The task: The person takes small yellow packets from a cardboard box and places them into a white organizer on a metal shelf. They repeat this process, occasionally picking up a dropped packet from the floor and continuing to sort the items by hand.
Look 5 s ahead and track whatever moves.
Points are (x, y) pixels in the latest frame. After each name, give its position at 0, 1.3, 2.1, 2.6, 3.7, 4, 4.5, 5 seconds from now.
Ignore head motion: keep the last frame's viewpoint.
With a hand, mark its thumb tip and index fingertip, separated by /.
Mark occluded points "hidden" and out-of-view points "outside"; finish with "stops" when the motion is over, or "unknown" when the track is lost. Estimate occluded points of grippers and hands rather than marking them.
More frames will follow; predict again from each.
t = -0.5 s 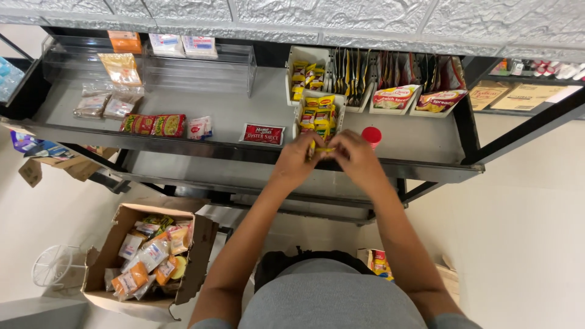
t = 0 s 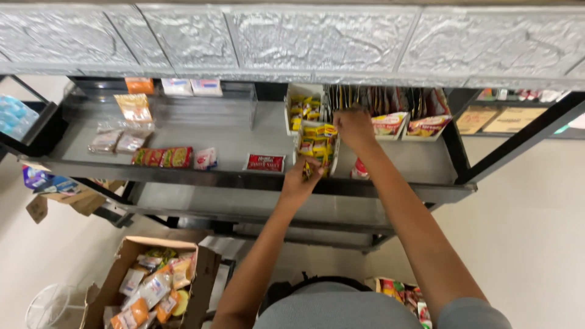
bunch of small yellow packets: (309, 170) (303, 186) (295, 188) (287, 183) (297, 175) (286, 179) (285, 180) (300, 171)
small yellow packet: hidden (316, 169) (308, 123) hidden hidden hidden hidden hidden
small yellow packet: hidden hidden hidden hidden hidden hidden (288, 172) (325, 131)
left hand: (321, 168)/(315, 163) (307, 168)/(317, 171) (288, 164)/(290, 167) (274, 165)/(282, 167) (292, 161)/(293, 151) (278, 161)/(282, 152) (268, 161)/(276, 145) (305, 176)/(297, 151)
right hand: (337, 124)/(338, 125) (318, 167)/(316, 165) (315, 128)/(315, 125) (316, 122)/(317, 116) (323, 133)/(325, 129) (316, 131)/(316, 128) (288, 176)/(294, 161) (333, 131)/(334, 127)

